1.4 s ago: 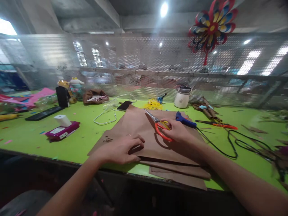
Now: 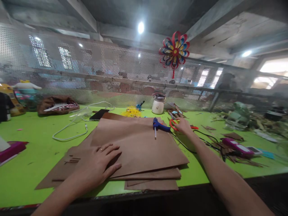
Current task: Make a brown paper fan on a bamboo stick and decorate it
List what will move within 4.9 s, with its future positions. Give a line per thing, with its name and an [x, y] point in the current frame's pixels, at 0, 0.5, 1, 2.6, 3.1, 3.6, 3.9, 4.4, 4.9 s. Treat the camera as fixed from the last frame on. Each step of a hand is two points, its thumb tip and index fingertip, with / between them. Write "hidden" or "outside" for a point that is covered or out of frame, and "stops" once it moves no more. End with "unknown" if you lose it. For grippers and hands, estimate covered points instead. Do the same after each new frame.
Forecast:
scissors with red and yellow handles: [174, 124] [177, 127] [181, 130] stops
left hand: [119, 165]/[122, 153] [120, 165]/[123, 153] [122, 169]/[124, 156] [102, 165]/[116, 160] [109, 158]/[110, 162] [104, 161]/[115, 158] [103, 159]/[115, 156] [101, 162]/[111, 159] [54, 172]/[55, 172]
right hand: [175, 123]/[175, 119] [179, 126]/[178, 125] unknown

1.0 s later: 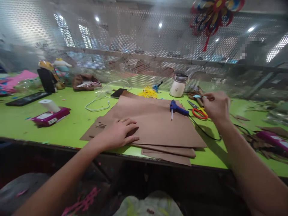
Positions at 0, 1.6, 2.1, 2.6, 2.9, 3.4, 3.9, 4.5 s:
stack of brown paper sheets: [152, 124] [148, 121] [148, 118] [148, 120] [150, 120] [152, 122] [153, 119] [151, 122]
left hand: [137, 138]/[139, 129] [121, 132]/[132, 131] [126, 128]/[127, 132] [123, 130]/[131, 129] [121, 128]/[131, 128] [120, 131]/[128, 130] [87, 131]/[88, 131] [85, 137]/[92, 137]

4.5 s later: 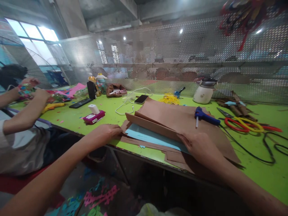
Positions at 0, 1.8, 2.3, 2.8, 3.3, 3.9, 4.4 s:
stack of brown paper sheets: [178, 126] [169, 129] stops
long brown paper strip: [144, 143] [149, 138] [208, 123] [178, 137] [169, 142] [174, 145] [175, 145]
left hand: [118, 134]/[123, 134] [101, 88]/[100, 86] [157, 85]/[158, 83] [159, 88]/[167, 90] [173, 105]/[174, 100] [177, 110]/[180, 108] [175, 111]/[179, 108]
right hand: [181, 136]/[181, 138] [182, 145]/[175, 132] [181, 107]/[175, 114] [177, 110]/[176, 109] [184, 107]/[183, 109] [186, 110]/[184, 109] [186, 113]/[185, 109]

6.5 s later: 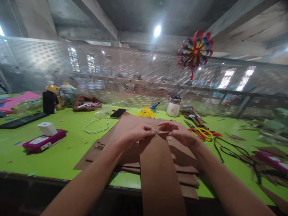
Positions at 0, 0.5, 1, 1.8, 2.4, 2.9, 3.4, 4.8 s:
long brown paper strip: [159, 169] [160, 168] [159, 168] [158, 169] [159, 169] [158, 170] [161, 170] [164, 166]
left hand: [158, 133]/[151, 139] [159, 133]/[153, 140] [158, 133]/[153, 139] [157, 133]/[153, 139] [157, 134]/[152, 140] [157, 133]/[152, 139] [156, 132]/[151, 139] [153, 130]/[157, 130]
right hand: [165, 134]/[159, 128] [158, 133]/[160, 136] [160, 130]/[161, 135] [162, 126]/[160, 133] [159, 130]/[166, 141] [158, 132]/[159, 134] [160, 130]/[161, 135] [167, 128]/[167, 132]

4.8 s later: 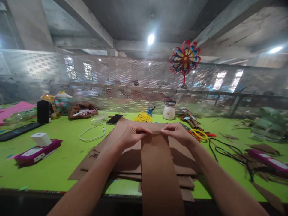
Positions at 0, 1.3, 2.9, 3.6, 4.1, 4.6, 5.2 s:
long brown paper strip: [159, 170] [153, 169] [135, 174] [143, 170] [140, 171] [140, 172] [139, 174]
left hand: [148, 135]/[151, 135] [149, 137]/[153, 141] [147, 131]/[146, 140] [153, 132]/[149, 140] [152, 132]/[149, 140] [153, 132]/[150, 139] [154, 136]/[152, 139]
right hand: [162, 132]/[162, 136] [157, 137]/[151, 132] [152, 144]/[146, 135] [160, 136]/[167, 147] [157, 137]/[160, 144] stops

